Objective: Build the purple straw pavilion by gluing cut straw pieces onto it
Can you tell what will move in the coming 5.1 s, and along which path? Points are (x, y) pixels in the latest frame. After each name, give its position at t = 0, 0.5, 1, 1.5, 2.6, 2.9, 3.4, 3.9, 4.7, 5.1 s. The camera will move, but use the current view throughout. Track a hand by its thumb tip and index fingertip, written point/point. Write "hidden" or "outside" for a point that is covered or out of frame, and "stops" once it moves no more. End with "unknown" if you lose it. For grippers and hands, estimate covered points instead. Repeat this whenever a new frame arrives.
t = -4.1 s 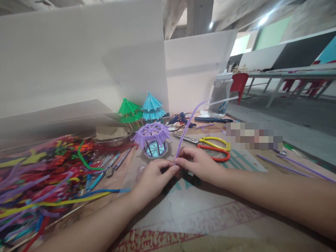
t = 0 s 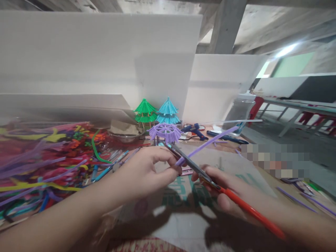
scissors with red and yellow handles: (215, 186) (216, 188) (212, 175) hidden (203, 199) stops
long purple straw: (207, 143) (196, 144) (188, 164) (188, 164) (218, 158) (223, 149) (229, 150) (228, 156) (216, 150) (216, 151)
short purple straw piece: (177, 163) (178, 163) (164, 143) hidden (186, 185) (185, 172) (188, 176) stops
left hand: (175, 170)/(180, 178) (177, 169)/(178, 178) (166, 151)/(165, 156) (156, 159)/(154, 164) (186, 184)/(184, 187) (185, 176)/(186, 178) (188, 181)/(187, 184) (190, 184)/(186, 187) (187, 180)/(186, 188) (189, 185)/(188, 189)
right hand: (209, 204)/(195, 185) (212, 205)/(195, 190) (202, 183)/(198, 179) unknown

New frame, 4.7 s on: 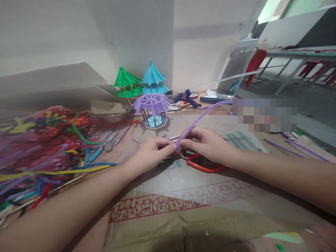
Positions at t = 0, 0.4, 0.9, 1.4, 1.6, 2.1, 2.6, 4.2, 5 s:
scissors with red and yellow handles: (191, 159) (191, 159) (191, 159) (191, 159) (191, 159) (191, 159) (191, 159) (186, 156) (207, 139)
long purple straw: (206, 112) (206, 113) (199, 102) (207, 96) (211, 97) (208, 94) (207, 97) (201, 47) (201, 61)
short purple straw piece: (178, 146) (178, 144) (178, 145) (179, 148) (179, 148) (178, 146) hidden hidden (160, 120)
left hand: (179, 146)/(179, 153) (181, 150)/(181, 153) (181, 151)/(181, 155) (179, 149)/(179, 157) (179, 149)/(180, 155) (181, 152)/(181, 156) (181, 153)/(182, 157) (166, 127)/(167, 135) (162, 129)/(161, 139)
right hand: (179, 141)/(180, 143) (179, 142)/(179, 144) (179, 143)/(181, 148) (179, 143)/(182, 147) (179, 143)/(182, 147) (180, 143)/(182, 147) (178, 146)/(180, 150) (204, 155)/(179, 146) (202, 152)/(192, 141)

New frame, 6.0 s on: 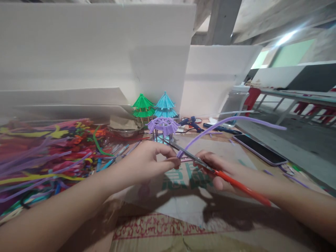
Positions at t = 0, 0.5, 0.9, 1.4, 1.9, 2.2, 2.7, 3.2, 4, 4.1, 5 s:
scissors with red and yellow handles: (213, 171) (213, 171) (214, 172) (206, 167) (189, 182) (189, 183) (190, 184) stops
long purple straw: (223, 122) (219, 116) (209, 115) (182, 140) (182, 140) (182, 140) (182, 140) (221, 135) (217, 145) (216, 146) (228, 150)
short purple straw piece: (179, 155) (179, 156) (179, 155) (176, 152) hidden hidden hidden (185, 166) (185, 168) stops
left hand: (177, 163)/(175, 168) (177, 164)/(175, 169) (176, 164)/(176, 169) (177, 159)/(172, 167) (162, 151)/(159, 152) (168, 155)/(167, 157) (176, 167)/(177, 167) (184, 168)/(182, 173) (185, 170)/(183, 175) stops
right hand: (208, 184)/(194, 167) (203, 180)/(196, 170) (202, 186)/(197, 173) (196, 176)/(194, 168) (197, 189)/(182, 173) (189, 178)/(183, 174) (189, 171)/(184, 171) (188, 162)/(187, 165) (186, 164)/(189, 164) (186, 164)/(188, 165) (189, 159)/(190, 164)

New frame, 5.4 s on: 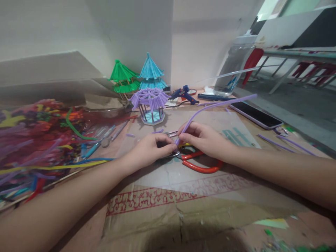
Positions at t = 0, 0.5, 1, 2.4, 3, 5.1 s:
long purple straw: (210, 107) (211, 106) (211, 107) (219, 96) (220, 94) (206, 50)
short purple straw piece: (176, 143) (176, 147) (177, 147) (178, 147) (178, 146) (154, 114)
left hand: (178, 146)/(176, 151) (176, 145)/(177, 151) (177, 146)/(176, 153) (178, 149)/(178, 154) (177, 143)/(178, 153) (157, 119)/(151, 131)
right hand: (178, 136)/(178, 136) (176, 142)/(176, 144) stops

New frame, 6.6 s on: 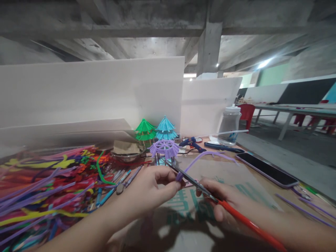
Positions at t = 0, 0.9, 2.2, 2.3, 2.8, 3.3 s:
scissors with red and yellow handles: (215, 200) hidden (192, 207) stops
long purple straw: (206, 153) (192, 172) (232, 194) (229, 191) (221, 166) (210, 167)
short purple straw piece: (178, 177) (174, 170) (183, 191) (182, 191) (175, 185) hidden
left hand: (177, 184)/(175, 193) (173, 172)/(171, 177) (177, 194)/(180, 195) (177, 194)/(179, 194) (171, 182)/(171, 183) unknown

